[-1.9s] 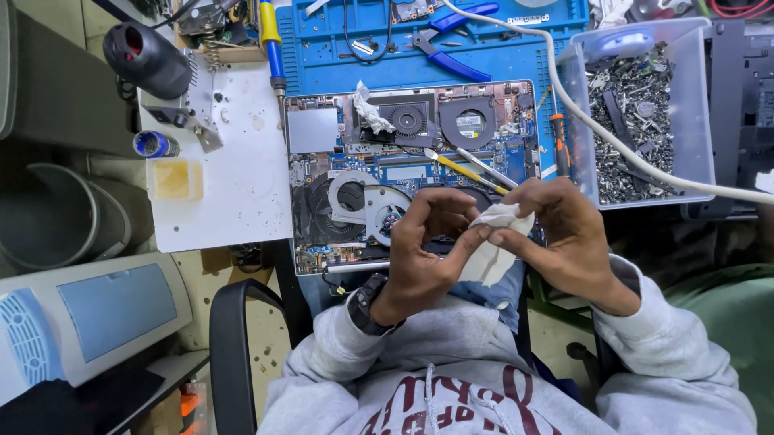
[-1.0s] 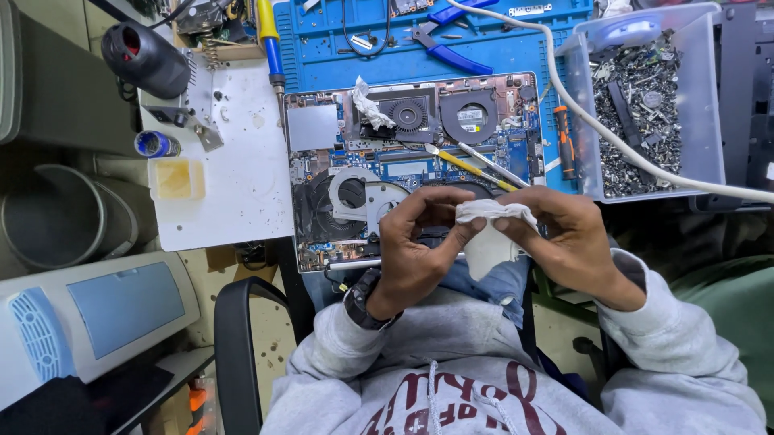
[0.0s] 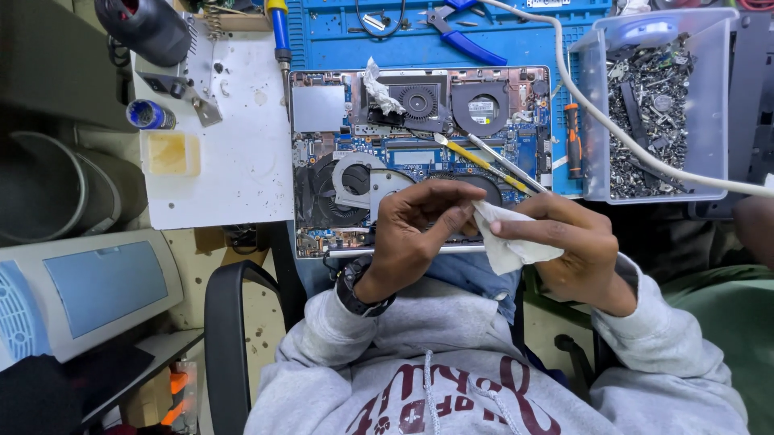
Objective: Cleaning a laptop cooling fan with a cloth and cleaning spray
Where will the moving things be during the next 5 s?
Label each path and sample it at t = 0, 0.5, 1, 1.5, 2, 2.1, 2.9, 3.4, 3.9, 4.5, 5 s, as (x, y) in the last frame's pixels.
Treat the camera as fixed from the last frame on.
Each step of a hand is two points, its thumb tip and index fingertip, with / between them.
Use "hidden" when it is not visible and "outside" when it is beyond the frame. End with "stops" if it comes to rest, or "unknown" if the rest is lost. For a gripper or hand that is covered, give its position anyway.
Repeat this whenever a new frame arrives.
white tissue cloth: (508, 239) (505, 240) (514, 231) (512, 242) (516, 239) (518, 239) (494, 241) (498, 247) (516, 244) (504, 239) (487, 226)
left hand: (474, 204)/(482, 189) (470, 208)/(480, 198) (493, 218)/(489, 210) (492, 220)/(490, 190) (496, 218)/(497, 201) (492, 215)/(497, 199) (490, 218)/(495, 193) (481, 217)/(489, 207) (493, 226)/(489, 195) (497, 232)/(478, 189) (489, 224)/(468, 189)
right hand: (511, 225)/(493, 228) (513, 232)/(488, 231) (544, 252)/(538, 190) (516, 221)/(510, 208) (510, 222)/(512, 206) (511, 223)/(512, 207) (507, 223)/(494, 231) (514, 233)/(493, 243) (526, 268)/(512, 227) (509, 221)/(506, 214) (503, 229)/(490, 221)

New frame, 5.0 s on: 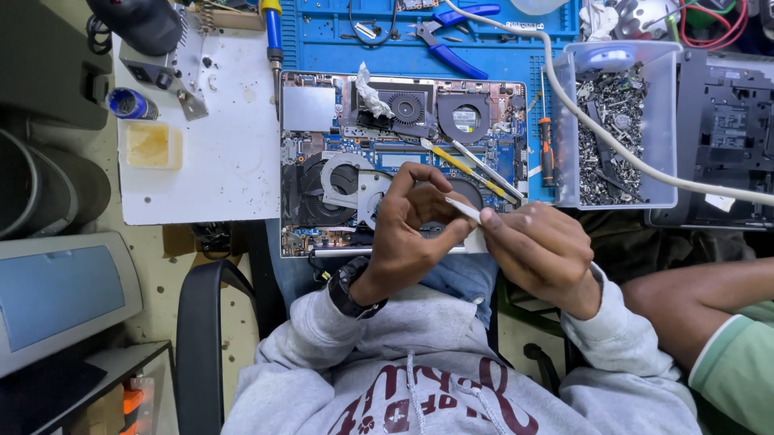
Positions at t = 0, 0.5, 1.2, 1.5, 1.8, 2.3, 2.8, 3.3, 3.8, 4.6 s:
white tissue cloth: (472, 222) (499, 229) (478, 244) (478, 249) (509, 240) (481, 233) (477, 233) (505, 241) (526, 231) (517, 229)
round black fan impeller: (431, 188) (431, 188) (431, 188) (431, 188) (431, 188) (431, 188) (431, 188) (431, 188) (439, 185) (461, 219)
left hand: (473, 221)/(454, 187) (482, 227)/(479, 191) (457, 238)/(468, 242) (457, 243)/(464, 243) (459, 238)/(456, 230) (477, 233)/(478, 226) (473, 232)/(471, 224) (473, 233)/(475, 229) (452, 209)/(438, 186) (469, 224)/(458, 198)
right hand: (487, 225)/(475, 216) (484, 234)/(488, 216) (487, 246)/(474, 234) (487, 255)/(475, 244) (489, 234)/(485, 227) (491, 238)/(478, 232) (490, 240)/(474, 232) (483, 234)/(474, 225) (497, 227)/(500, 219) (492, 219)/(500, 213)

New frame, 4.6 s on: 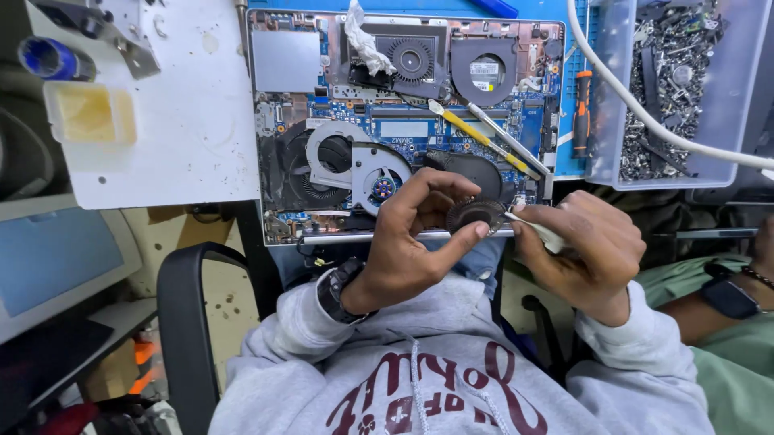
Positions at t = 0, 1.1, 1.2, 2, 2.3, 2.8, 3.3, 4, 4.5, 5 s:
white tissue cloth: (544, 233) (497, 211) (516, 229) (524, 237) (533, 237) (531, 245) (540, 235) (527, 237) (526, 242) (530, 250)
left hand: (485, 226)/(473, 193) (476, 221)/(478, 196) (475, 223)/(478, 197) (478, 223)/(484, 202) (479, 223)/(485, 202) (479, 224)/(488, 204) (469, 221)/(472, 188) (471, 224)/(472, 192) (477, 228)/(479, 200) (480, 230)/(486, 207)
right hand: (513, 219)/(524, 211) (494, 215)/(505, 208) (493, 216)/(503, 203) (497, 209)/(502, 207) (500, 210)/(504, 208) (498, 217)/(502, 216) (511, 217)/(520, 210) (507, 209)/(504, 206) (500, 210)/(503, 209) (504, 218)/(503, 218)

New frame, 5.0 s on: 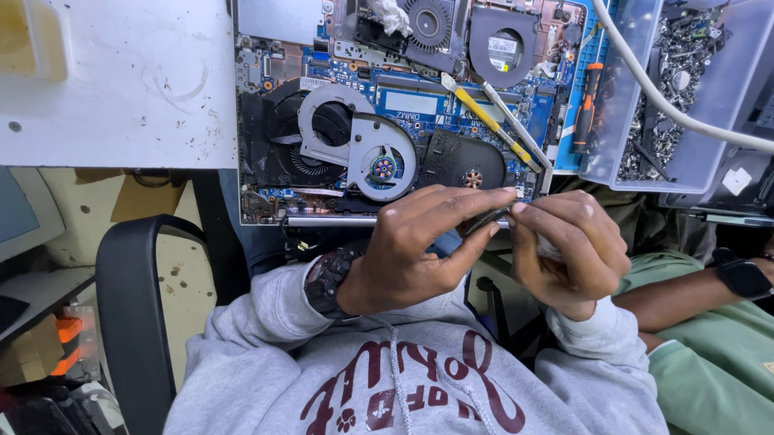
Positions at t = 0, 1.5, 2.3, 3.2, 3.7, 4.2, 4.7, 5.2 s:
white tissue cloth: (547, 245) (602, 238) (548, 209) (510, 209) (537, 224) (554, 227) (549, 237) (561, 233)
round black fan impeller: (485, 219) (488, 217) (482, 196) (481, 193) (485, 196) (476, 200) (486, 205) (484, 216)
left hand: (495, 221)/(510, 197) (492, 228)/(500, 189) (486, 205)/(501, 168) (490, 204)/(507, 193) (494, 217)/(513, 198) (490, 211)/(492, 205) (508, 220)/(509, 209) (511, 230)/(506, 217)
right hand: (521, 209)/(520, 209) (580, 217)/(590, 215) (535, 210)/(542, 200) (516, 214)/(518, 205) (510, 222)/(535, 207) (522, 207)/(533, 203) (518, 222)/(520, 217) (531, 225)/(536, 211)

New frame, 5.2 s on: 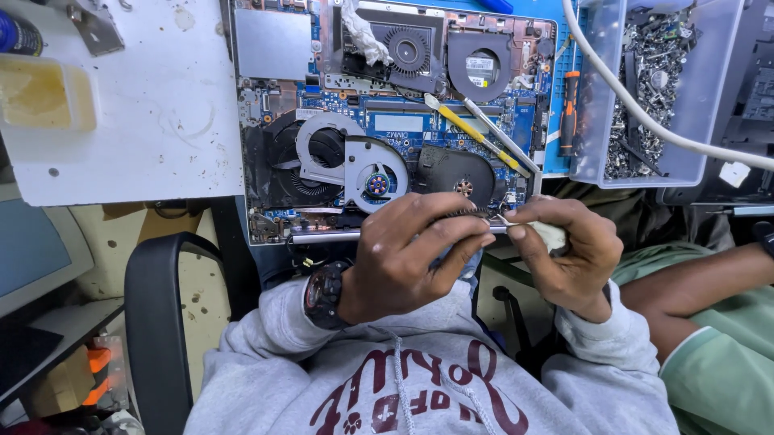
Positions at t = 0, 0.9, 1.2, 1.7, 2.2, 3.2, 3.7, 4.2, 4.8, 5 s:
white tissue cloth: (544, 234) (551, 241) (531, 236) (525, 232) (515, 225) (496, 212) (536, 233) (526, 228) (502, 213) (499, 217)
round black fan impeller: (461, 222) (466, 210) (469, 213) (472, 214) (472, 215) (472, 221) (473, 215) (468, 212) (476, 215) (476, 217)
left hand: (487, 233)/(481, 222) (475, 217)/(482, 185) (474, 221)/(481, 188) (474, 218)/(487, 191) (474, 217)/(487, 192) (479, 221)/(489, 195) (477, 218)/(487, 189) (474, 217)/(480, 187) (477, 220)/(487, 193) (479, 221)/(488, 195)
right hand: (514, 228)/(519, 215) (524, 226)/(535, 223) (506, 218)/(514, 217) (507, 213)/(513, 212) (502, 212)/(502, 209) (503, 211)/(503, 210) (509, 224)/(511, 224) (509, 211)/(509, 208) (509, 208)/(506, 211) (515, 207)/(509, 209)

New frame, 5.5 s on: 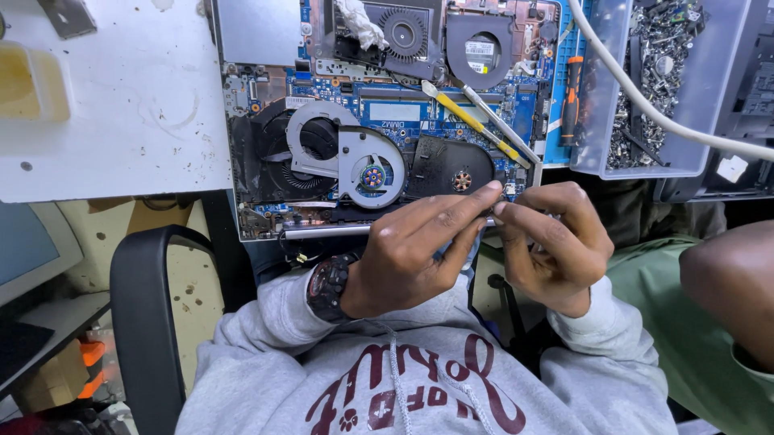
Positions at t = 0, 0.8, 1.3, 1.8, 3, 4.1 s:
white tissue cloth: (493, 220) (565, 228) (550, 217) (533, 214) (512, 222) (517, 210)
round black fan impeller: (478, 216) (486, 239) (483, 211) (491, 208) stops
left hand: (481, 215)/(494, 191) (477, 251)/(486, 258) (462, 216)/(487, 229) (501, 256)/(485, 169) (494, 243)/(486, 192) (493, 247)/(482, 194)
right hand: (509, 210)/(504, 210) (549, 222)/(561, 214) (527, 209)/(534, 200) (515, 204)/(522, 194) (532, 207)/(514, 209) (526, 208)/(526, 206)

